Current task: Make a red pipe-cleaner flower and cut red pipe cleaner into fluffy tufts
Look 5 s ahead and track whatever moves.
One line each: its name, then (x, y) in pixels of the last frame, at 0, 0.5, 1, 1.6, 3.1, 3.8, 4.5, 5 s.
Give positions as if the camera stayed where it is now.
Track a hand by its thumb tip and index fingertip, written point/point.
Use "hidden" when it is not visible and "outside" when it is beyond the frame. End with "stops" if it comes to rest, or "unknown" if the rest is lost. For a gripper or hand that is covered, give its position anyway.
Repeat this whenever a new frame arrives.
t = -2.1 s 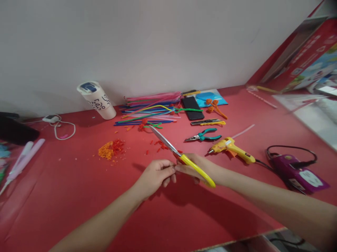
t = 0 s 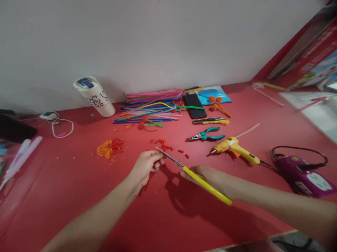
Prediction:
yellow-handled scissors: (184, 168) (181, 166) (187, 152) (180, 160) (190, 172) (186, 169) (187, 160) (185, 161)
red pipe cleaner: (148, 181) (147, 182) (160, 176) (176, 169) (161, 154) hidden hidden (178, 172)
left hand: (162, 156)/(163, 160) (162, 157)/(161, 160) (168, 158)/(169, 162) (177, 172)/(179, 177) (163, 154)/(164, 162) (164, 155)/(164, 160) (168, 160)/(170, 164) (183, 177)/(181, 185)
right hand: (182, 173)/(193, 187) (182, 176)/(200, 181) (182, 162)/(199, 172) (179, 170)/(183, 171) (187, 181)/(198, 190) (187, 185)/(200, 189) (183, 169)/(196, 177) (183, 173)/(189, 179)

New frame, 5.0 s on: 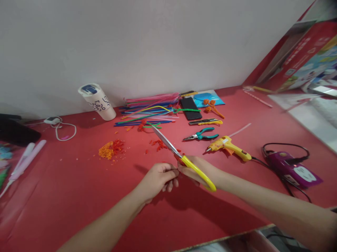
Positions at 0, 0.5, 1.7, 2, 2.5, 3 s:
yellow-handled scissors: (182, 157) (183, 153) (181, 166) (181, 161) (183, 161) (185, 159)
red pipe cleaner: (176, 168) (175, 164) (161, 158) (162, 157) (176, 171) (178, 172)
left hand: (180, 172)/(178, 179) (173, 166)/(173, 173) (162, 156)/(164, 160) (162, 156)/(164, 159) (178, 174)/(178, 183) (179, 174)/(178, 183)
right hand: (181, 169)/(186, 174) (180, 162)/(189, 168) (179, 176)/(196, 182) (178, 165)/(191, 175) (177, 175)/(185, 181) (184, 171)/(187, 173)

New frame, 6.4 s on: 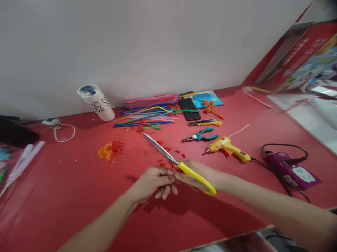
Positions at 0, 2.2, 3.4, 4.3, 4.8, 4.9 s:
yellow-handled scissors: (179, 165) (182, 168) (186, 165) (186, 172) stops
red pipe cleaner: (174, 173) hidden (179, 173) (160, 156) hidden hidden
left hand: (176, 177)/(175, 183) (163, 159)/(164, 162) (181, 175)/(178, 182) (161, 154)/(162, 162) (161, 156)/(161, 161) (162, 157)/(162, 161)
right hand: (176, 178)/(182, 181) (179, 174)/(193, 182) (182, 174)/(187, 174) (183, 183)/(194, 188) unknown

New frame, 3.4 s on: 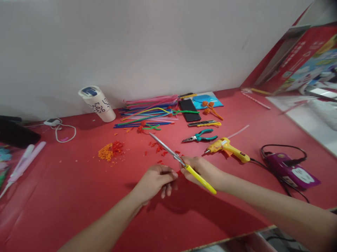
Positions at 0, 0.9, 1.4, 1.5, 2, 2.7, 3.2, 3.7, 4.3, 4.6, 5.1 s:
yellow-handled scissors: (185, 165) (186, 173) (184, 172) (184, 172) (183, 172) (182, 155) (172, 180) (172, 171) (175, 169) (181, 158) (178, 158)
red pipe cleaner: (179, 173) (160, 156) hidden hidden hidden (176, 170) hidden hidden hidden (175, 168) (175, 164)
left hand: (181, 176)/(178, 182) (161, 155)/(162, 162) (162, 157)/(161, 161) (162, 157)/(162, 161) (162, 159)/(163, 163) (176, 170)/(177, 180) (173, 178)/(171, 184) (170, 171)/(170, 176) (174, 174)/(172, 182) (172, 168)/(171, 179) (173, 165)/(172, 176)
right hand: (182, 174)/(187, 174) (183, 183)/(194, 189) unknown

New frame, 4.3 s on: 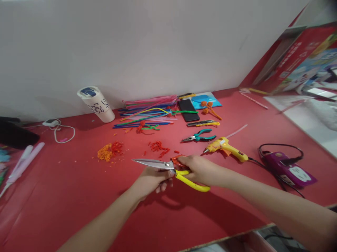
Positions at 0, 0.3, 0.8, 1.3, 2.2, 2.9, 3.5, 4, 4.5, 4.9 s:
yellow-handled scissors: (174, 169) (180, 158) (177, 158) (182, 155) (181, 155) (194, 172) (187, 173) (185, 170) (183, 166) (176, 158)
red pipe cleaner: hidden (174, 167) (174, 164) (174, 164) (175, 166) (162, 152) (161, 155) (162, 157) (163, 158) (171, 165)
left hand: (173, 173)/(171, 182) (171, 168)/(170, 179) (172, 165)/(171, 175) (172, 166)/(172, 172) (175, 165)/(175, 172) (161, 155)/(161, 162) (161, 156)/(162, 160) (162, 157)/(162, 161) (162, 158)/(163, 161) (172, 167)/(174, 171)
right hand: (179, 176)/(184, 174) (179, 165)/(185, 168) (174, 167)/(183, 167) (177, 165)/(180, 165) (177, 166)/(183, 166) (191, 185)/(201, 189) (184, 179)/(196, 188) unknown

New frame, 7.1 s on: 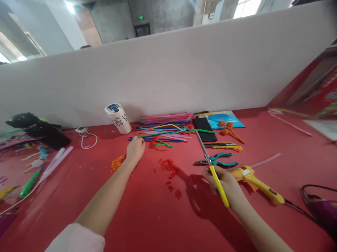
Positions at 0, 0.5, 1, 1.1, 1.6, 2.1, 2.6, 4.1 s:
yellow-handled scissors: (211, 165) (212, 162) (197, 155) (194, 155) (186, 162) (202, 162) (222, 158) (199, 166)
left hand: (143, 143)/(144, 144) (156, 162)/(157, 166) (146, 169)/(148, 173) (146, 171)/(148, 174) (130, 162)/(132, 163) (136, 157)/(138, 160) (187, 140)/(188, 141) (154, 160)/(156, 156)
right hand: (202, 172)/(206, 175) (205, 169)/(208, 171) (201, 164)/(201, 162) (199, 163)/(199, 160) (186, 173)/(189, 171) (195, 171)/(200, 169) (210, 164)/(215, 163) (203, 178)/(205, 177)

